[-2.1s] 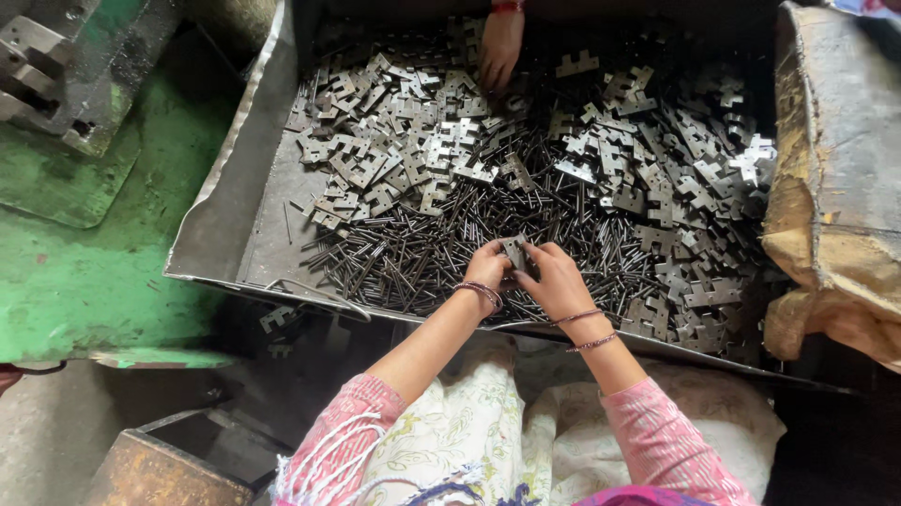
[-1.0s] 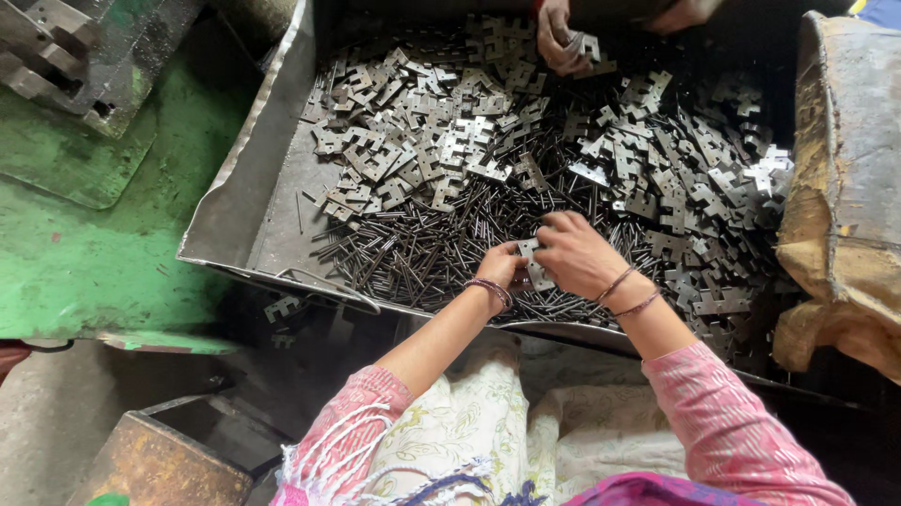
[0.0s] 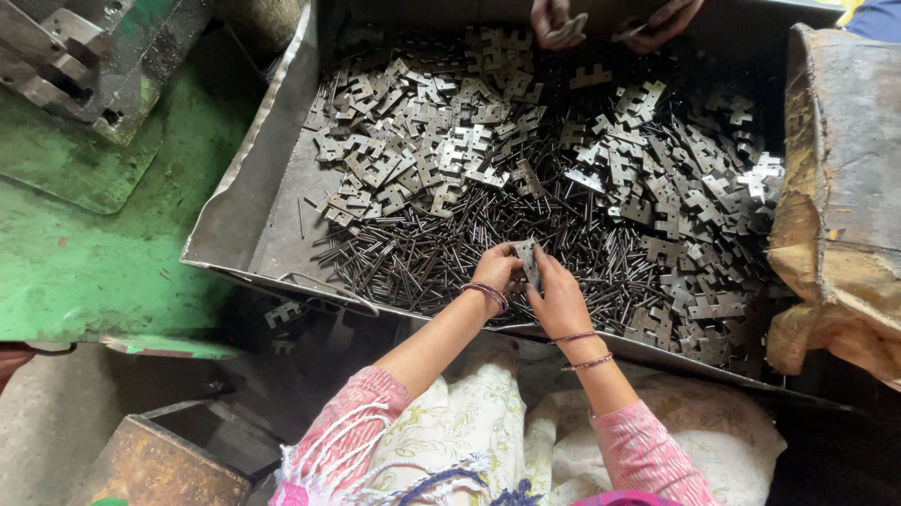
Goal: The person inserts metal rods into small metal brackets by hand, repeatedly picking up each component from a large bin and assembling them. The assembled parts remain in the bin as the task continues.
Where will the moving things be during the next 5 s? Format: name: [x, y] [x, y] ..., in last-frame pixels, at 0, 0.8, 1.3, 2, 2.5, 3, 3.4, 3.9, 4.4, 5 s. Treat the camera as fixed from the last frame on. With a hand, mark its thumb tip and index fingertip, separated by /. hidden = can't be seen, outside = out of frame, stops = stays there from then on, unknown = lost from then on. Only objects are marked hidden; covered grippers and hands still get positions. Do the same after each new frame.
notched metal bracket: hidden hidden hidden [497, 195] [543, 217] [544, 235] [544, 251] [526, 259] stops
thin metal rod: hidden hidden hidden hidden hidden hidden [607, 285] [546, 263] [540, 258] [538, 255]
left hand: [521, 260]/[531, 248] [543, 274]/[546, 266] [434, 192]/[439, 185] [479, 209]/[490, 195] [532, 226]/[531, 223] [537, 230]/[538, 226] [557, 242]/[557, 246] [534, 254]/[539, 251] [532, 247]/[539, 244] [526, 241]/[534, 240]

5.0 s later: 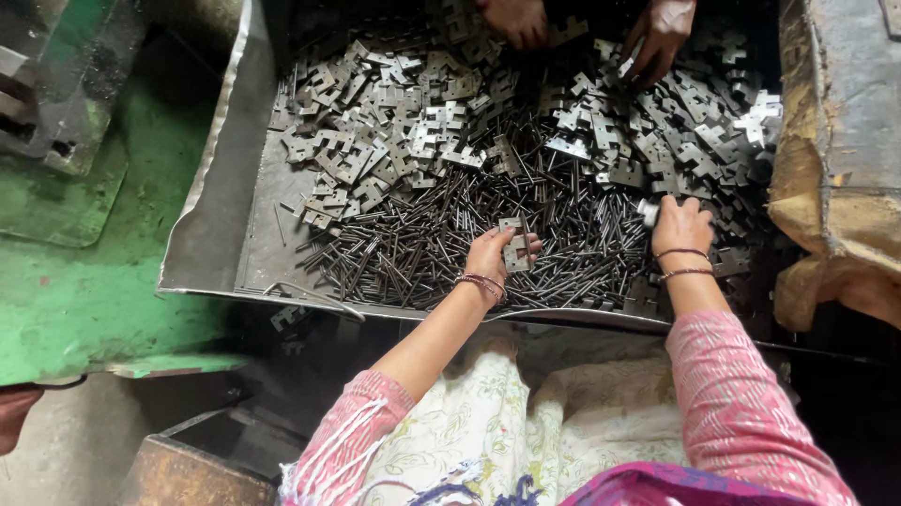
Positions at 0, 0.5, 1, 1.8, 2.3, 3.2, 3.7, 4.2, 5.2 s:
notched metal bracket: [514, 245] [510, 243] [512, 243] [509, 241] [511, 245] [537, 235] hidden hidden hidden
notched metal bracket: hidden hidden hidden [646, 223] [519, 247] [542, 236] hidden hidden hidden
left hand: [510, 229]/[520, 227] [512, 232]/[519, 226] [512, 232]/[520, 227] [502, 223]/[515, 221] [508, 222]/[520, 224] [521, 225]/[532, 222] [402, 184]/[399, 173] [372, 180]/[365, 171] [487, 245]/[490, 244]
right hand: [669, 218]/[668, 207] [656, 231]/[664, 210] [627, 245]/[635, 215] [627, 240]/[639, 205] [528, 264]/[515, 224] [542, 248]/[547, 216] unknown

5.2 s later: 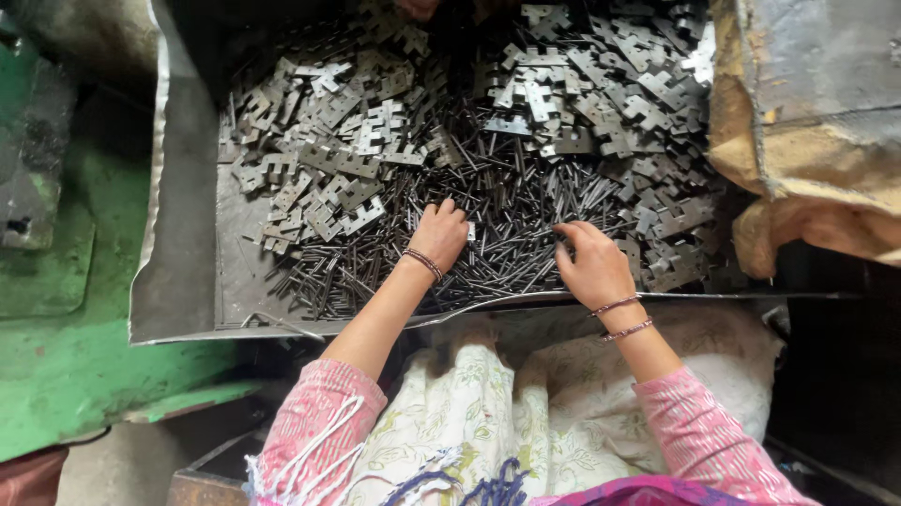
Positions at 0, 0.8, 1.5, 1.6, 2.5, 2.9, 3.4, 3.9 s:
notched metal bracket: [469, 231] [490, 231] [498, 228] [496, 228] [485, 224] [498, 230] [489, 226] [498, 215]
thin metal rod: [559, 235] [504, 243] [510, 224] [506, 223] hidden hidden hidden hidden
notched metal bracket: hidden hidden hidden hidden [481, 226] [510, 227] [497, 228] [504, 217]
left hand: [454, 236]/[457, 234] [486, 219]/[492, 218] [489, 217]/[496, 211] [486, 217]/[494, 210] [478, 206]/[493, 213] [485, 210]/[497, 212] [488, 214]/[497, 213] [491, 215]/[501, 211]
right hand: [557, 244]/[555, 229] [506, 252]/[518, 260] [598, 162]/[616, 166] [615, 138]/[634, 125] [503, 248]/[475, 244] [517, 217]/[487, 201] [481, 249]/[502, 208] [490, 229]/[511, 204]

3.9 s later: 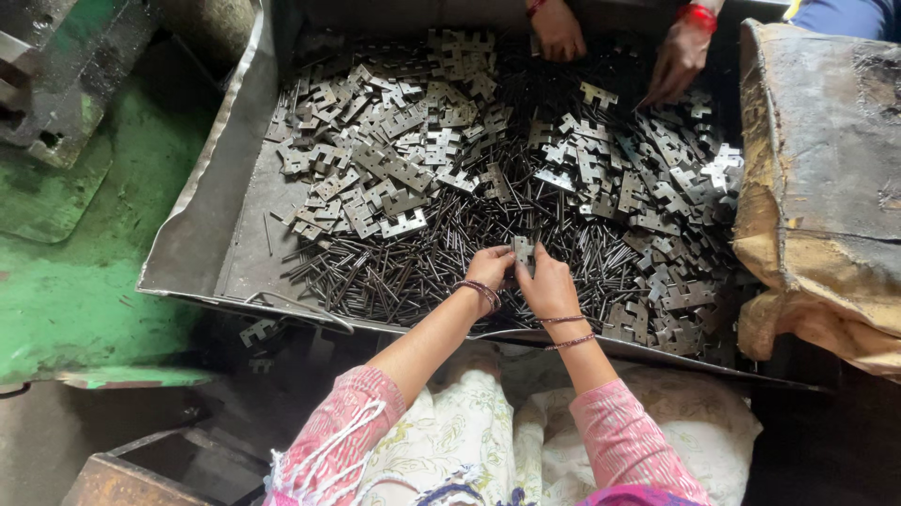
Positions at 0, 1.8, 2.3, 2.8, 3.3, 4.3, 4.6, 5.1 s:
notched metal bracket: [403, 224] [415, 215] [488, 223] [486, 214] [503, 241] [504, 250] stops
thin metal rod: hidden hidden hidden [533, 225] [522, 247] [509, 251] [506, 251] [514, 252]
notched metal bracket: hidden hidden hidden hidden hidden [633, 227] [570, 246] [539, 257]
left hand: [513, 252]/[522, 251] [409, 224]/[406, 213] [486, 220]/[486, 214] [484, 226]/[470, 198] [503, 259]/[504, 236] stops

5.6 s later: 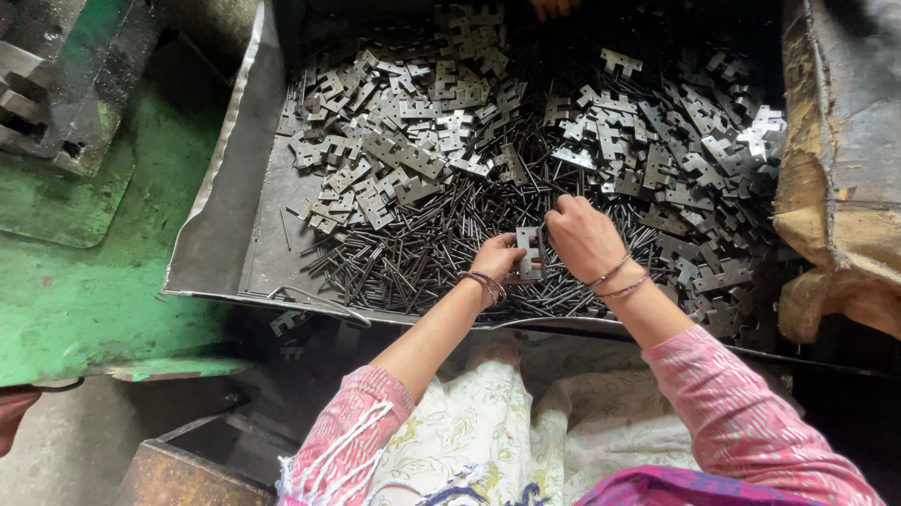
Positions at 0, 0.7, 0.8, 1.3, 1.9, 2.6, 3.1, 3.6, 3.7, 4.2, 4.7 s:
notched metal bracket: [528, 253] [537, 249] [537, 245] [534, 246] [535, 245] [600, 213] hidden hidden hidden hidden hidden
notched metal bracket: [548, 242] [549, 247] [548, 249] [541, 249] [540, 248] [607, 217] hidden hidden hidden hidden hidden
notched metal bracket: hidden hidden hidden hidden hidden hidden hidden hidden [376, 207] [525, 200] [582, 181]
left hand: [523, 248]/[530, 239] [530, 249]/[538, 237] [530, 248]/[538, 236] [528, 250]/[536, 236] [532, 249]/[537, 237] [545, 237]/[557, 229] [493, 233]/[497, 223] [362, 210]/[369, 197] [364, 211]/[371, 202] [502, 217]/[521, 205] [567, 195]/[580, 191]
right hand: [555, 230]/[555, 226] [561, 240]/[565, 225] [549, 264]/[558, 240] [532, 274]/[550, 243] [532, 270]/[553, 232] [607, 236]/[622, 198] unknown

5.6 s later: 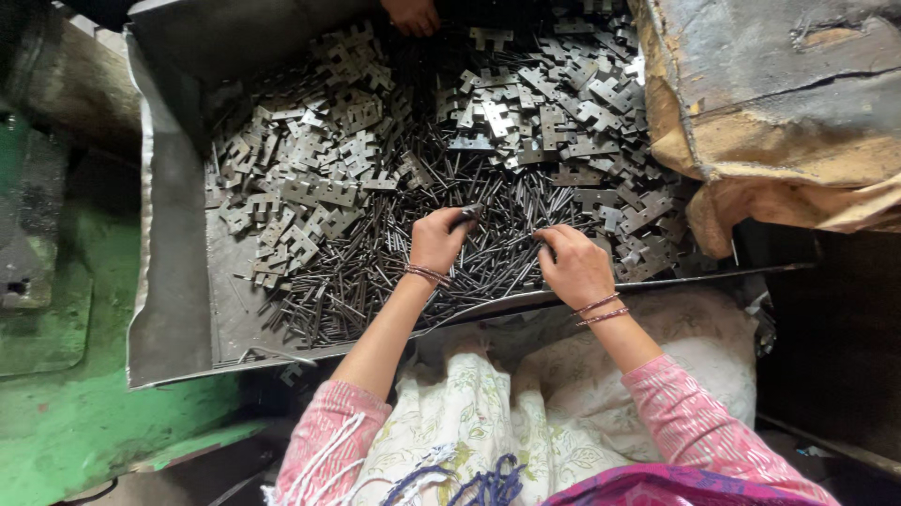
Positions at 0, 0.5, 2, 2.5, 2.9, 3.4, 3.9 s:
notched metal bracket: [467, 215] [455, 247] [443, 244] [438, 242] stops
thin metal rod: [532, 236] [469, 249] [457, 243] [450, 244] [450, 240] [452, 231] hidden
notched metal bracket: hidden hidden [590, 211] [511, 226] [509, 232] [457, 225] [443, 233]
left hand: [468, 226]/[469, 220] [461, 235]/[463, 237] [449, 237]/[447, 232] [447, 235]/[446, 232] [447, 233]/[446, 228] [442, 228]/[446, 222] [427, 220]/[445, 220]
right hand: [542, 247]/[538, 236] [472, 263]/[481, 264] [590, 228]/[589, 210] [516, 241]/[518, 220] [510, 239]/[512, 221] [465, 221]/[462, 210] [436, 242]/[437, 223]

